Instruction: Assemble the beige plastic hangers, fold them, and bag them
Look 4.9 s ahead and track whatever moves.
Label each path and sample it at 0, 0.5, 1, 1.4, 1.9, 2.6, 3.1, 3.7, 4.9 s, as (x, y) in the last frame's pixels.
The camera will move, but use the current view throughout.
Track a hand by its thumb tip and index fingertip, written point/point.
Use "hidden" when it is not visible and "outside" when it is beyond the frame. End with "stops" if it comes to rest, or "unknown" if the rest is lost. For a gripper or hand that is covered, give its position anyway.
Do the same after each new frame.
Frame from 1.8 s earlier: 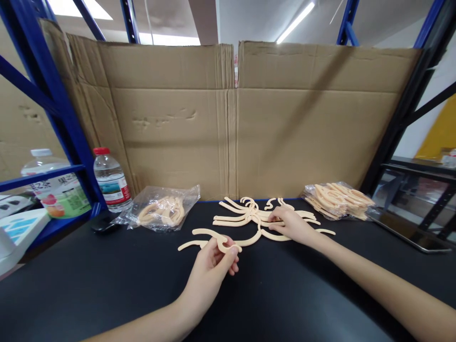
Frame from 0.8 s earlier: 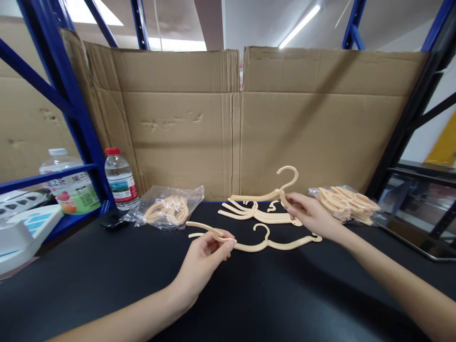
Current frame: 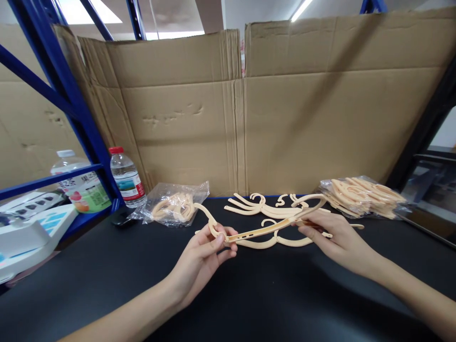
beige plastic hanger: (296, 218) (289, 226) (283, 216) (280, 212) (274, 240) (279, 240) (277, 237) stops
beige curved hanger end piece: (212, 224) (212, 230) (205, 236) (213, 239) (206, 253) (213, 241) (210, 239) (212, 238) (214, 242)
left hand: (229, 235)/(224, 238) (233, 243)/(222, 245) (231, 239)/(220, 243) (251, 262)/(242, 282) (261, 317)/(266, 264) (238, 250)/(249, 239) (235, 242)/(244, 238) (238, 252)/(246, 240) (210, 235)/(220, 227)
right hand: (300, 226)/(294, 230) (297, 233)/(291, 237) (296, 229)/(295, 233) (293, 224)/(291, 227) (291, 246)/(287, 252) (305, 242)/(295, 236) (302, 239)/(295, 237) (332, 234)/(316, 222) (334, 236)/(328, 233)

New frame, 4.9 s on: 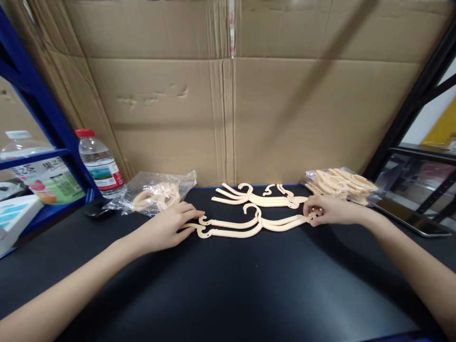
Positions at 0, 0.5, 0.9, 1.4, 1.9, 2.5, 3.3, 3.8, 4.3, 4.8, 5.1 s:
beige plastic hanger: (249, 199) (249, 199) (249, 199) (249, 199) (249, 199) (249, 199) (249, 199) (248, 199) (252, 184) (276, 196) (287, 200)
beige curved hanger end piece: (268, 190) (268, 190) (268, 190) (268, 190) (267, 190) (272, 181) (223, 243) (214, 236) (207, 226) (198, 217) (195, 211)
left hand: (195, 225)/(206, 216) (195, 222)/(207, 220) (215, 240)/(232, 233) (229, 274)/(251, 276) (231, 277)/(251, 279) (231, 275)/(248, 275) (239, 242)/(237, 246) (235, 238)/(228, 244) (229, 232)/(227, 236) (221, 225)/(218, 228) (214, 220)/(214, 225)
right hand: (314, 222)/(309, 220) (314, 223)/(309, 218) (310, 203)/(306, 205) (298, 191)/(294, 193) (268, 193)/(260, 193) (270, 182)/(267, 183) (242, 239)/(247, 238) (262, 203)/(261, 203) (263, 194)/(266, 195) (286, 209)/(283, 206) (290, 212)/(290, 215)

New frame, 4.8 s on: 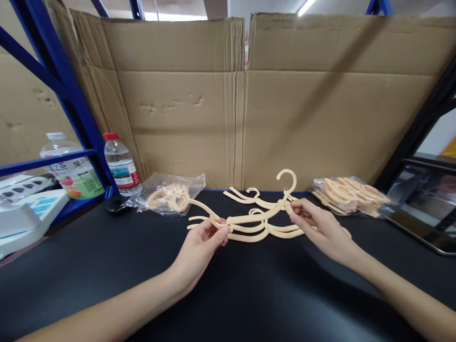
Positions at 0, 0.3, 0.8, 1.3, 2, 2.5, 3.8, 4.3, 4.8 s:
beige plastic hanger: (284, 201) (295, 206) (294, 214) (292, 223) (284, 228) (284, 206) (272, 234) (271, 231) (272, 229)
beige curved hanger end piece: (213, 218) (210, 213) (213, 213) (216, 217) (203, 223) (214, 229) (205, 242) (203, 238) (203, 234)
left hand: (232, 227)/(229, 229) (225, 222)/(225, 226) (228, 224)/(227, 229) (230, 228)/(225, 234) (229, 229)/(219, 229) (248, 269)/(244, 270) (232, 266)/(228, 276) (239, 266)/(243, 230) (231, 243)/(238, 220)
right hand: (294, 215)/(291, 212) (298, 218)/(298, 222) (297, 222)/(294, 222) (299, 227)/(294, 227) (293, 237)/(290, 235) (289, 222)/(286, 219) (289, 225)/(285, 222) (279, 240)/(278, 219) (287, 236)/(280, 216)

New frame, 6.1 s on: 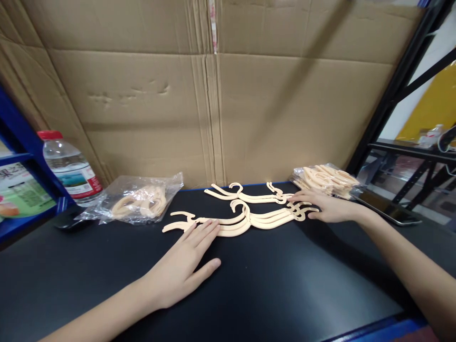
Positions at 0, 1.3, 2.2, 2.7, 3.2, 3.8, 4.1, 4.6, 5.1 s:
beige plastic hanger: (239, 196) (239, 196) (239, 196) (239, 196) (238, 198) (243, 175) (253, 192) (261, 197) (262, 197)
beige curved hanger end piece: (271, 188) (271, 188) (287, 183) (222, 234) (201, 239) (163, 220) (163, 217) (170, 218) (172, 218)
left hand: (218, 260)/(224, 227) (223, 285)/(245, 269) (222, 281)/(242, 262) (230, 252)/(230, 238) (219, 243)/(222, 242) (192, 225)/(191, 222) (188, 222)/(186, 223) (189, 222)/(185, 230) (192, 226)/(190, 229)
right hand: (309, 214)/(289, 203) (286, 193)/(283, 191) (286, 182)/(285, 185) (232, 228)/(237, 227) (263, 203)/(261, 203) (271, 188)/(269, 186) (277, 200)/(272, 200) (279, 200)/(274, 200) (281, 199)/(275, 198)

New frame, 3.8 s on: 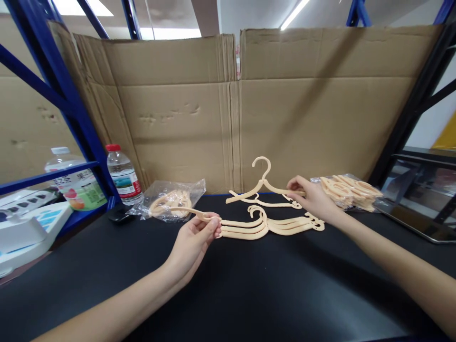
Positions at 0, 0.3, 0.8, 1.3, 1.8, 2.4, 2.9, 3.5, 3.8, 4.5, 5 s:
beige plastic hanger: (262, 181) (272, 197) (280, 201) (281, 201) (280, 202) (278, 202) (261, 195) (265, 210) (269, 209) (270, 228) (271, 229)
beige curved hanger end piece: (199, 215) (199, 212) (206, 213) (207, 213) (208, 217) (207, 219) (198, 221) (204, 240) (215, 229) stops
left hand: (223, 220)/(220, 218) (220, 217)/(217, 219) (221, 217)/(217, 223) (224, 220)/(221, 223) (224, 223)/(220, 227) (225, 226)/(218, 228) (221, 222)/(214, 225) (227, 243)/(224, 237) (257, 294)/(266, 285) (252, 283)/(258, 248) (251, 284)/(258, 249)
right hand: (289, 194)/(287, 192) (295, 205)/(290, 204) (297, 204)/(292, 204) (299, 203)/(293, 202) (299, 203)/(294, 202) (299, 205)/(293, 204) (296, 209)/(287, 206) (295, 229)/(292, 234) (298, 228)/(298, 233) (306, 233)/(301, 237) (280, 235)/(277, 216)

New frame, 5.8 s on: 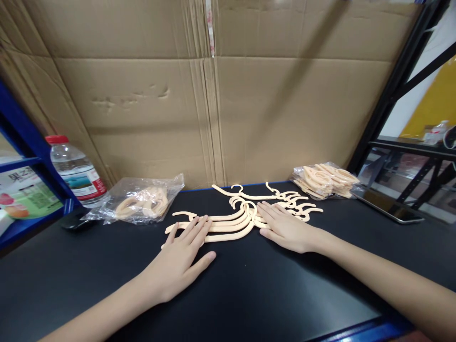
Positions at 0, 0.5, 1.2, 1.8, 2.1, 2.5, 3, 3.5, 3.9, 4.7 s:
beige plastic hanger: (239, 194) (239, 194) (239, 194) (239, 194) (239, 194) (239, 194) (238, 194) (258, 175) (263, 200) (257, 210)
beige curved hanger end piece: (272, 189) (272, 189) (270, 187) (265, 177) (218, 221) (201, 230) (195, 235) (171, 224) (166, 215) (174, 222)
right hand: (260, 231)/(255, 209) (264, 219)/(256, 203) (267, 186)/(268, 183) (264, 174)/(263, 177) (218, 218)/(218, 219) (248, 193)/(243, 195) (257, 196)/(257, 198) (271, 193)/(266, 189) (274, 211)/(270, 211) (275, 214)/(269, 214)

